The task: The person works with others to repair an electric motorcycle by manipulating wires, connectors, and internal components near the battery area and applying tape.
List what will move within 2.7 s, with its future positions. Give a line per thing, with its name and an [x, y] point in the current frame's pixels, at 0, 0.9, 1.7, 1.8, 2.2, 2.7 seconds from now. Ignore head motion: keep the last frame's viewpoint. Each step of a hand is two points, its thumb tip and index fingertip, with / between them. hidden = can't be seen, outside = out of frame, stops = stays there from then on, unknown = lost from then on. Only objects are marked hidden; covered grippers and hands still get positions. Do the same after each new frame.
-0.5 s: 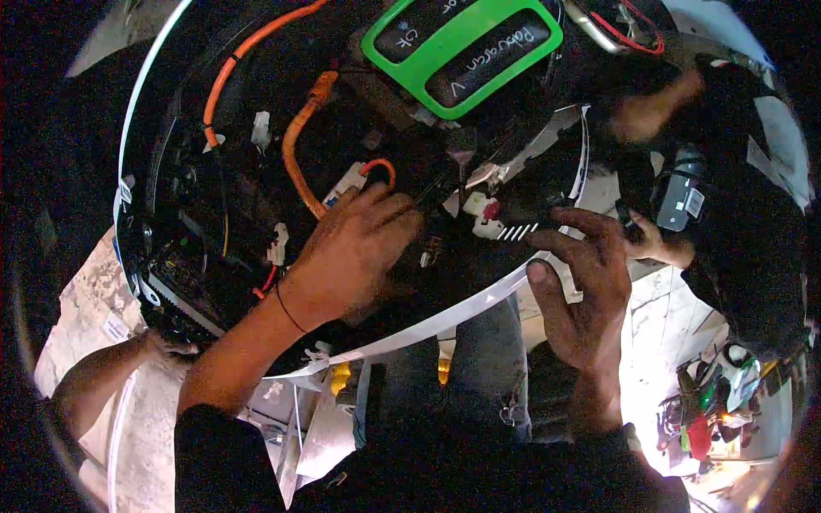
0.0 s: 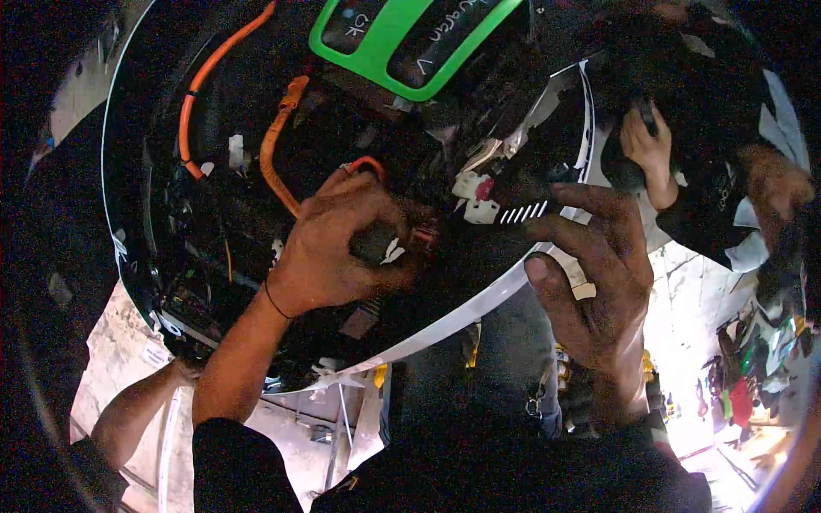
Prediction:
black wiring connector: [418, 233] [456, 226] [456, 229] [454, 228] [395, 218] [281, 274]
left hand: [401, 260]/[406, 222] [437, 219]/[470, 162] [420, 245]/[450, 184] [419, 242]/[447, 182] [386, 229]/[390, 182] [247, 266]/[304, 262]
right hand: [532, 262]/[540, 225] [530, 262]/[558, 219] [532, 249]/[542, 208] [533, 244]/[543, 206] [541, 228]/[540, 190] [502, 30]/[509, 1]

